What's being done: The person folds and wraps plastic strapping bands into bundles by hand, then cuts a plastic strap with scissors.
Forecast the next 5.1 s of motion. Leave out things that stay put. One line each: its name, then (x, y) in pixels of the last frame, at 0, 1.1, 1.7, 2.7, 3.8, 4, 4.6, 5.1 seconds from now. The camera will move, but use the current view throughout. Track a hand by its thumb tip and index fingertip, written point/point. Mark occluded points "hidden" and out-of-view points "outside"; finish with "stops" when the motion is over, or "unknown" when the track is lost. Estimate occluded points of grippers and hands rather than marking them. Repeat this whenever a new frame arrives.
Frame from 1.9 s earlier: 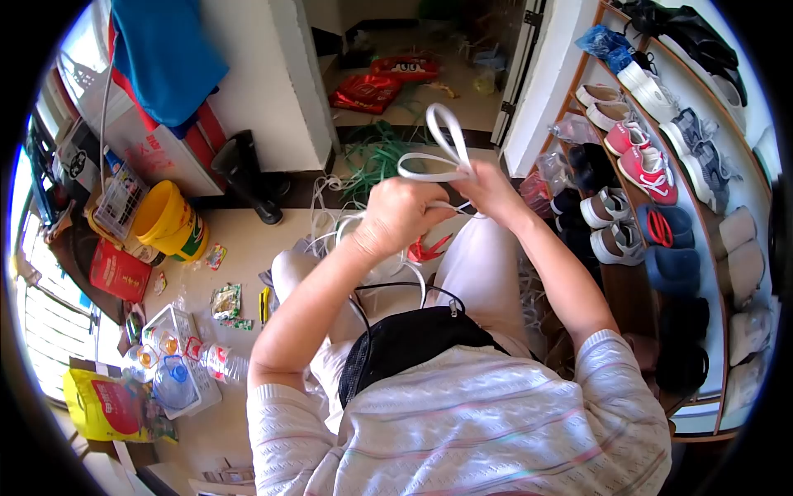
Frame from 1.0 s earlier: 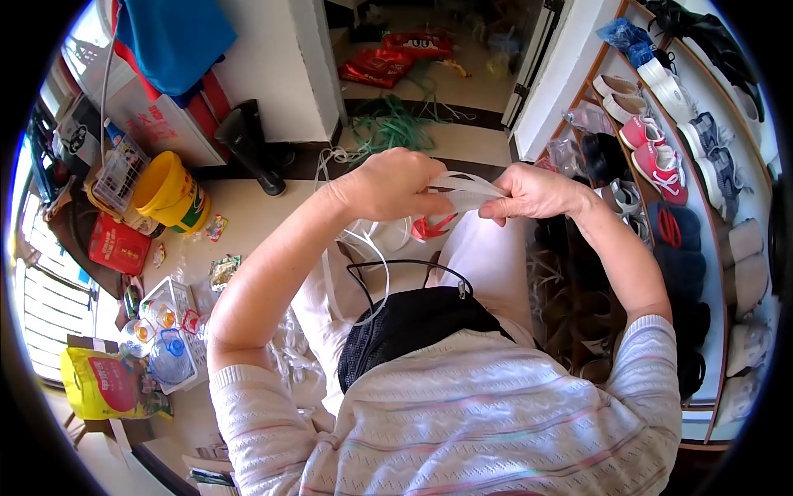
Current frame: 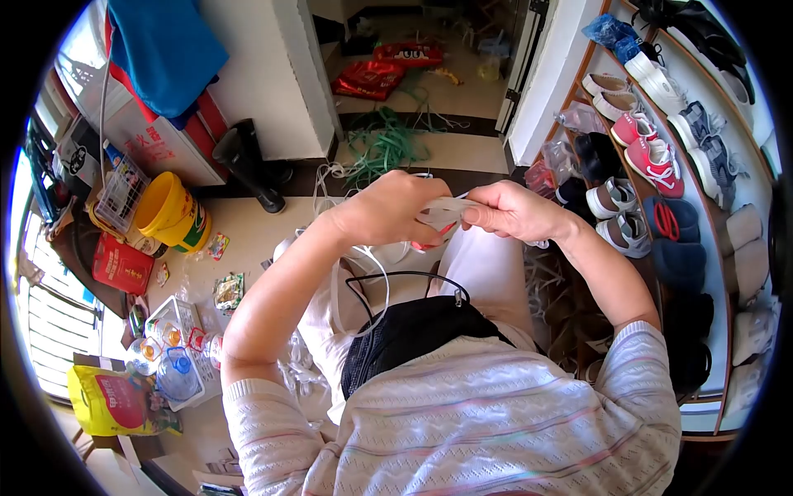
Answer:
white plastic strapping band: (451, 212) (472, 133) (476, 102) (459, 238) (463, 160) (467, 210) (454, 183) (468, 197)
left hand: (438, 234)/(445, 206) (462, 200)/(460, 198) (464, 208)/(477, 191) (450, 226)/(446, 229) (484, 240)/(491, 229) (454, 209)/(460, 202) (467, 235)/(473, 225) (461, 210)/(471, 206)
right hand: (464, 216)/(470, 230) (482, 145)/(489, 157) (481, 114)/(489, 130) (477, 241)/(484, 236) (474, 161)/(489, 155) (467, 220)/(475, 212) (472, 185)/(475, 178) (485, 204)/(484, 207)

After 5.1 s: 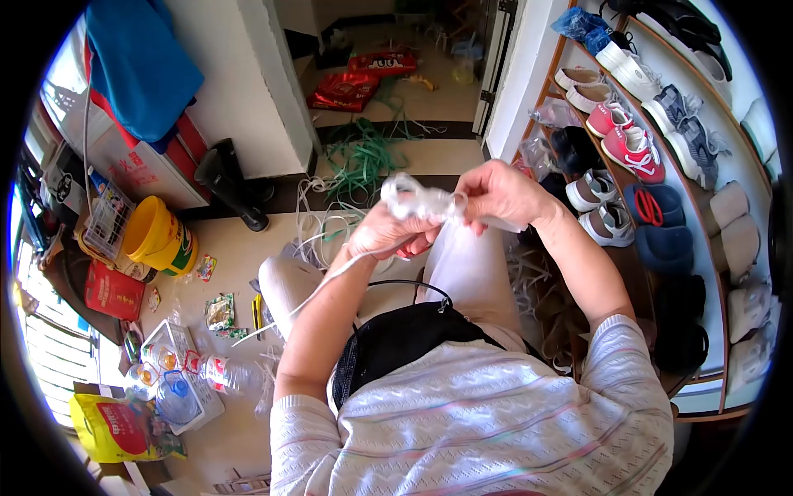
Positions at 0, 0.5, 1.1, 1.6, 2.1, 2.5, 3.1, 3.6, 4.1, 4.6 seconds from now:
white plastic strapping band: (439, 205) (436, 209) (432, 167) (437, 210) (432, 172) (436, 224) (395, 267) (434, 195) (428, 203) (427, 202)
left hand: (433, 217)/(443, 213) (433, 249)/(441, 231) (447, 228)/(446, 219) (426, 193)/(432, 202) (426, 215)/(429, 201) (425, 204)/(443, 211) (415, 240)/(414, 240) (430, 231)/(429, 222) (434, 245)/(437, 235) (426, 236)/(423, 249)
right hand: (456, 210)/(456, 213) (452, 211)/(456, 203) (446, 177)/(449, 170) (456, 212)/(449, 206) (442, 180)/(450, 172) (434, 227)/(432, 217) (422, 267)/(417, 246) (439, 196)/(435, 204) (437, 208)/(433, 211) (432, 208)/(433, 208)

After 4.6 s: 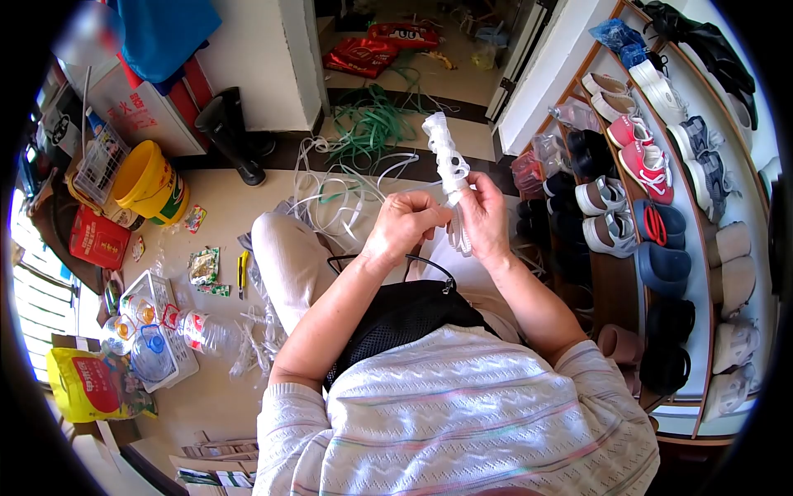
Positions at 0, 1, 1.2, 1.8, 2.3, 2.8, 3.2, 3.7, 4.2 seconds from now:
white plastic strapping band: (451, 176) (443, 173) (440, 173) (433, 176) (426, 178) (430, 178) (428, 178) (431, 181) (432, 183)
left hand: (445, 211)/(439, 224) (441, 206)/(437, 206) (440, 205)/(431, 198) (439, 207)/(436, 194) (438, 195)/(441, 203) (427, 191)/(440, 196) (423, 190)/(437, 198) (425, 199)/(433, 198) (430, 202)/(428, 200)
right hand: (456, 183)/(454, 183) (449, 185)/(450, 181) (447, 188)/(443, 187) (443, 196)/(448, 192) (438, 210)/(445, 189) (443, 204)/(447, 193) (445, 200)/(447, 194) (445, 191)/(444, 193) (450, 186)/(455, 186)

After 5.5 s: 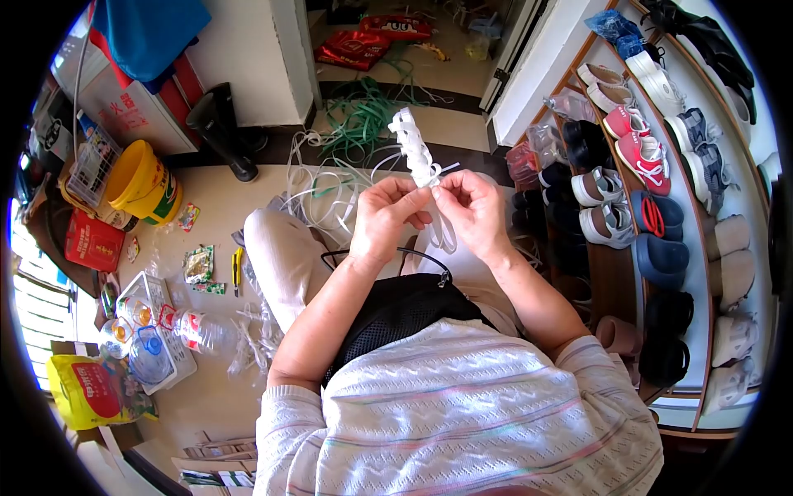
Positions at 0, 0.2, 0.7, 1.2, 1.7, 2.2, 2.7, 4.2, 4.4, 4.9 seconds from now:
white plastic strapping band: (424, 171) (431, 171) (442, 169) (434, 179) (415, 168) (316, 169) (215, 255) hidden hidden hidden
white plastic strapping band: hidden hidden hidden hidden hidden hidden hidden (340, 188) (338, 184) (355, 84)
left hand: (424, 189)/(423, 192) (425, 194)/(424, 193) (442, 207)/(431, 174) (447, 218)/(434, 171) (416, 196)/(416, 172) (329, 190)/(333, 181) (227, 268)/(216, 258) (307, 142)/(303, 138) (313, 144)/(309, 141) (321, 119)/(323, 123)
right hand: (436, 192)/(439, 193) (440, 195)/(445, 197) (460, 166)/(460, 169) (450, 182)/(449, 186) (466, 172)/(464, 175) (445, 186)/(439, 188) (466, 178)/(466, 182) (376, 248)/(366, 241) (368, 248)/(369, 250) (424, 55)/(419, 62)

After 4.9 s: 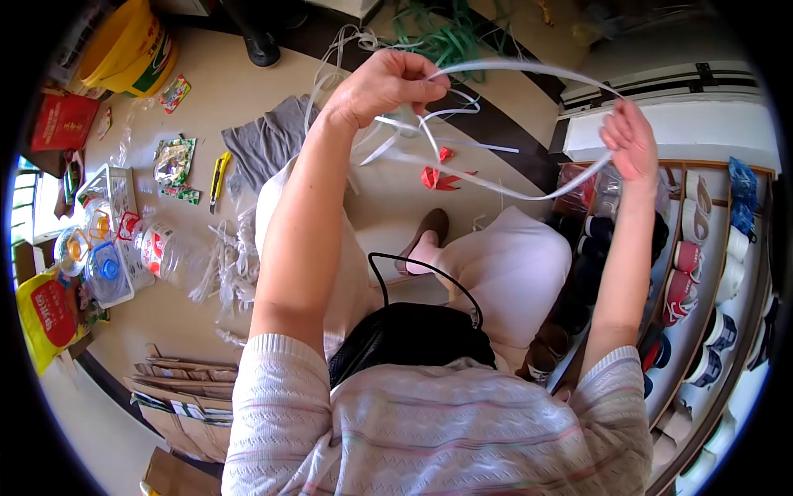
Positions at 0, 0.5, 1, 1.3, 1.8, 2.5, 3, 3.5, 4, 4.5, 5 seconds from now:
white plastic strapping band: (527, 67) (523, 10) (495, 88) (529, 94) (506, 91) (459, 139) (568, 293) (596, 376) (591, 395) (602, 355) (540, 384)
left hand: (446, 89)/(442, 92) (446, 58)/(444, 66) (467, 38)/(480, 57) (486, 108)/(489, 113) (497, 93)/(496, 106) (423, 147)/(431, 145) (552, 322)/(561, 312) (578, 384)/(575, 368) (580, 383)/(573, 365) (554, 363)/(546, 356) (556, 378)/(542, 378)
right hand: (631, 105)/(617, 105) (640, 114)/(652, 113) (480, 103)/(465, 108) (578, 93)/(564, 85) (506, 105)/(503, 100) (487, 154)/(478, 141) (567, 295)/(546, 272) (637, 373)/(616, 363) (651, 394)/(655, 387) (692, 320)/(695, 310) (577, 418)/(599, 412)

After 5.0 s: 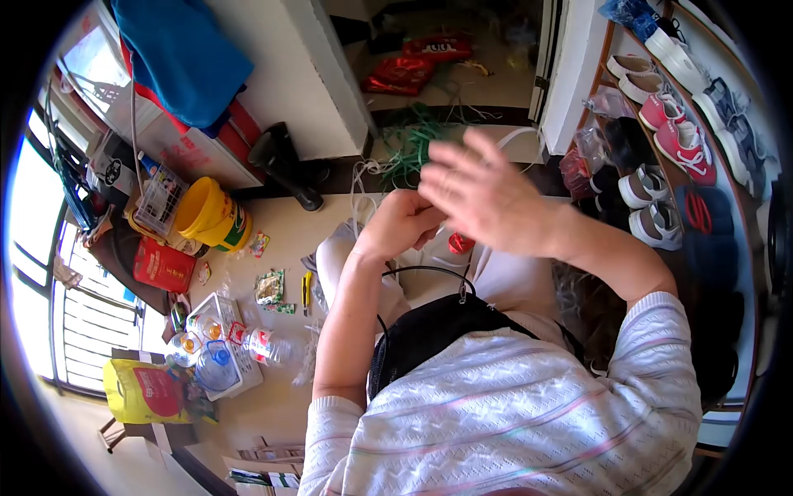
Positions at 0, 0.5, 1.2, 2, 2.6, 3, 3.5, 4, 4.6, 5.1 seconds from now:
white plastic strapping band: (444, 228) (442, 203) (441, 168) (456, 196) (419, 187) (420, 189) (470, 174) (419, 182) (406, 201) (464, 175)
left hand: (442, 214)/(444, 224) (424, 210)/(424, 204) (451, 190)/(458, 183) (454, 208)/(454, 217) (425, 175)/(421, 160) (431, 157)/(420, 142) (473, 203)/(461, 204) (379, 151)/(386, 161) (393, 119)/(394, 124) (470, 201)/(466, 192)
right hand: (448, 210)/(432, 184) (459, 205)/(465, 204) (444, 137)/(428, 138) (463, 158)/(452, 114) (426, 196)/(423, 204) (415, 193)/(416, 222) (501, 106)/(497, 142) (459, 155)/(455, 175) (399, 230)/(411, 225) (480, 98)/(479, 135)

